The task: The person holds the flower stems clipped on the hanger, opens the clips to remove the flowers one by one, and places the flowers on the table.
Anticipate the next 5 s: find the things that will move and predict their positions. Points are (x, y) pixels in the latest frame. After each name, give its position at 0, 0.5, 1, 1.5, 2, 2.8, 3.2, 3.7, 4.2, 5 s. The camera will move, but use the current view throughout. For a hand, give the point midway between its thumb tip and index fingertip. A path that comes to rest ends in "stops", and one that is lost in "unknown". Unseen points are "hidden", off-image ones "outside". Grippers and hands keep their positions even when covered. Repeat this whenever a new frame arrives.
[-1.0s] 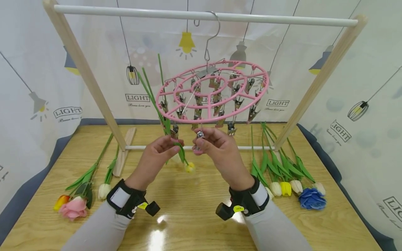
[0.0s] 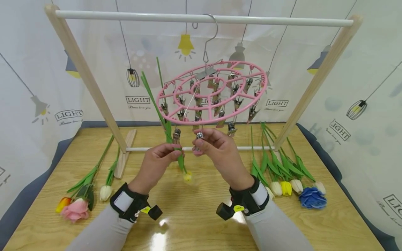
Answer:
pale yellow tulip: (175, 140) (175, 142) (179, 143) (181, 146) (184, 145) (186, 145) (187, 145) stops
left hand: (183, 149) (186, 150) (190, 153) (191, 156) (193, 157) (196, 158) (197, 159) (197, 160) (198, 160) (197, 163)
right hand: (196, 137) (200, 135) (214, 135) (205, 149) (188, 138) (190, 138) (192, 140) (195, 141) (196, 141) (206, 134)

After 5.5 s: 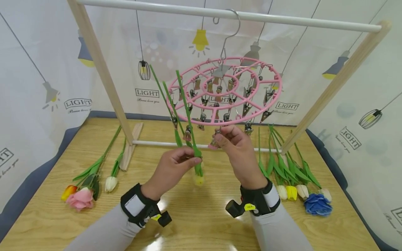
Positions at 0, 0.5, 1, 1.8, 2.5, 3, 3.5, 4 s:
pale yellow tulip: (193, 142) (188, 139) (161, 127) (137, 136) (138, 143) (136, 145) (136, 147) (139, 150)
left hand: (201, 158) (195, 154) (167, 140) (143, 142) (139, 148) (138, 152) (137, 152) (152, 136)

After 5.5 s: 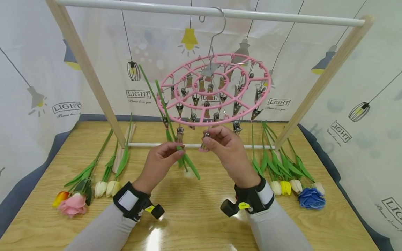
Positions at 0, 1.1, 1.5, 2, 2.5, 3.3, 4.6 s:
white tulip: (175, 140) (180, 142) (184, 142) (192, 143) (194, 143) (196, 144) (189, 145)
left hand: (186, 148) (191, 154) (194, 156) (200, 158) (202, 158) (203, 159) (196, 160)
right hand: (205, 136) (218, 136) (208, 147) (197, 138) (199, 140) (202, 142) (205, 139)

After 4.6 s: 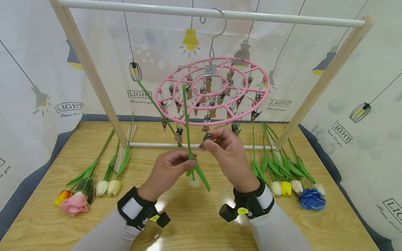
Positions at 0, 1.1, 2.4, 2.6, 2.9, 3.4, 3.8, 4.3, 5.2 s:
white tulip: (189, 144) (139, 134) (135, 153) stops
left hand: (196, 160) (150, 141) (140, 153) (140, 153) (141, 149) (173, 142) (184, 144) (186, 149) (188, 153)

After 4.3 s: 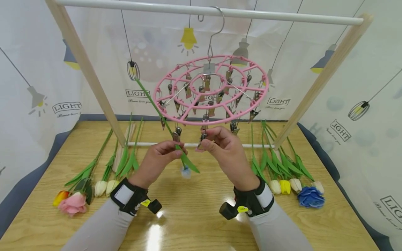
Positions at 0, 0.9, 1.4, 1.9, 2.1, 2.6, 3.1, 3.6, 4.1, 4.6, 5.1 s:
light blue tulip: (175, 142) (177, 144) (181, 145) (188, 146) (189, 147) (190, 146) (191, 146) (191, 146) (181, 147) (173, 147) (154, 140)
left hand: (185, 148) (187, 153) (192, 156) (197, 159) (198, 160) (199, 161) (199, 161) (199, 161) (192, 164) (185, 161) (165, 152)
right hand: (203, 137) (209, 137) (197, 147) (193, 143) (194, 143) (196, 144) (198, 143) (199, 145) (201, 144) (200, 140) (197, 141)

